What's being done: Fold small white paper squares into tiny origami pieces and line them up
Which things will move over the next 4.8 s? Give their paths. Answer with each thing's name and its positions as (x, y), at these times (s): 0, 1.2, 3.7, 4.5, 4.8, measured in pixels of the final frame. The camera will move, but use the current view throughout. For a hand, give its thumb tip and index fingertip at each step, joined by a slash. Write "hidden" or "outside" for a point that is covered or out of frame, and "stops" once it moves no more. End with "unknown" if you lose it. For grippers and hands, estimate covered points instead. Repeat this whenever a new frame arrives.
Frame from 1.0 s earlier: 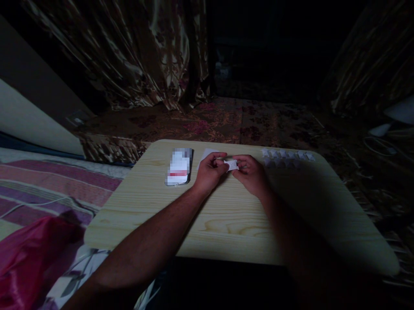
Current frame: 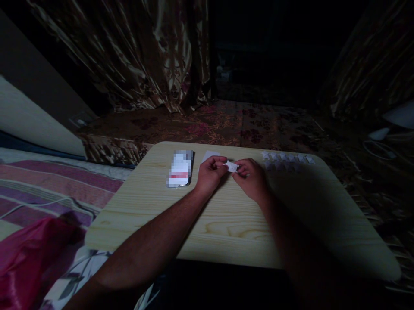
tiny folded white origami piece: (232, 166) (262, 153) hidden (306, 167) (306, 167)
left hand: (229, 167)/(226, 160) (244, 185)/(245, 169) (246, 184)/(247, 170) (234, 172)/(231, 166) (225, 170)/(222, 166)
right hand: (236, 173)/(235, 165) (267, 160)/(270, 155) (311, 169)/(314, 170) (251, 165)/(252, 163) (246, 164)/(243, 165)

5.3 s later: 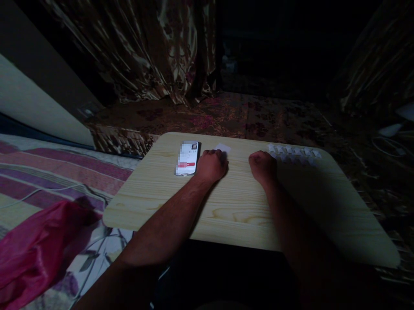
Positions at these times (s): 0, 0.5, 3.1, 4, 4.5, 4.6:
small white paper sheet: (223, 150) (223, 150) hidden (230, 142) (234, 150) (238, 154)
right hand: (254, 157)/(251, 159) (254, 157)/(251, 159) (241, 163)/(235, 158) (232, 165)/(233, 156) (248, 151)/(243, 154) (247, 152)/(244, 154)

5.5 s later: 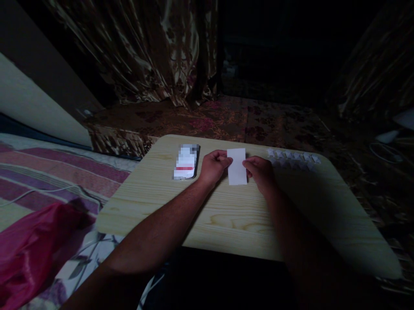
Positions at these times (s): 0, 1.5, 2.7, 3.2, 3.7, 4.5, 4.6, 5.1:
left hand: (233, 159)/(229, 155) (236, 161)/(233, 158) (235, 161)/(238, 157) (235, 159)/(238, 156) (239, 164)/(239, 159) stops
right hand: (244, 162)/(244, 164) (246, 161)/(244, 159) (240, 165)/(242, 162) (239, 167)/(243, 162) (236, 171)/(241, 163) (242, 162)/(243, 164) stops

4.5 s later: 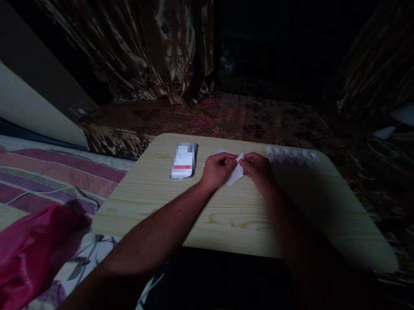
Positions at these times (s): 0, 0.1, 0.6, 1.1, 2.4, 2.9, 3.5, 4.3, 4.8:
right hand: (240, 160)/(241, 162) (240, 160)/(242, 161) (242, 159)/(242, 161) (242, 158)/(243, 160) (241, 159)/(243, 162) (242, 158)/(243, 162) (244, 157)/(244, 161) (247, 157)/(247, 159) (252, 154)/(251, 158)

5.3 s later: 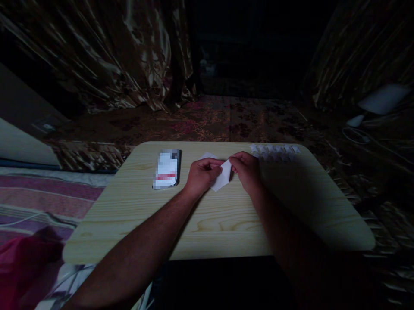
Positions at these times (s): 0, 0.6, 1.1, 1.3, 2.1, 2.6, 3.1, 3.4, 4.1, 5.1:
small white paper sheet: (223, 175) (222, 174) (222, 174) (222, 174) (220, 173) (218, 174) (218, 172) (217, 171) (214, 169) (212, 167)
left hand: (224, 169)/(224, 164) (223, 168)/(222, 163) (223, 168)/(223, 163) (223, 168)/(222, 163) (221, 167)/(221, 163) (219, 166)/(219, 161) (217, 165)/(217, 160) (216, 164)/(216, 159) (213, 162)/(212, 157) (210, 160)/(209, 155)
right hand: (230, 158)/(230, 161) (226, 161)/(228, 163) (226, 161)/(228, 166) (226, 161)/(227, 166) (224, 162)/(227, 168) (223, 164)/(226, 170) (222, 165)/(224, 171) (222, 167)/(224, 173) (221, 170)/(222, 174) (221, 171)/(222, 174)

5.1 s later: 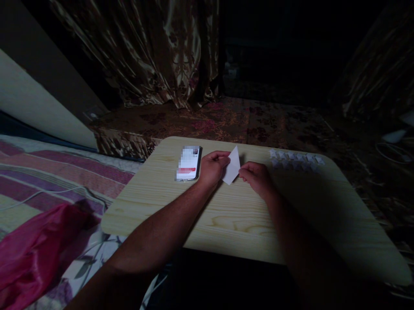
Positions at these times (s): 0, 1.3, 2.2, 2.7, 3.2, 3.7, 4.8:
small white paper sheet: (232, 166) (237, 171) (237, 173) (238, 175) (238, 176) stops
left hand: (231, 159)/(230, 155) (236, 163)/(235, 159) (238, 165)/(237, 161) (239, 167)/(239, 162) (240, 168)/(240, 164) (242, 169)/(241, 165) (243, 170)/(243, 166)
right hand: (240, 172)/(240, 175) (244, 167)/(243, 168) (245, 166)/(244, 166) (246, 166)/(245, 166) (247, 165)/(246, 165) (250, 164)/(247, 164) (252, 162)/(249, 162)

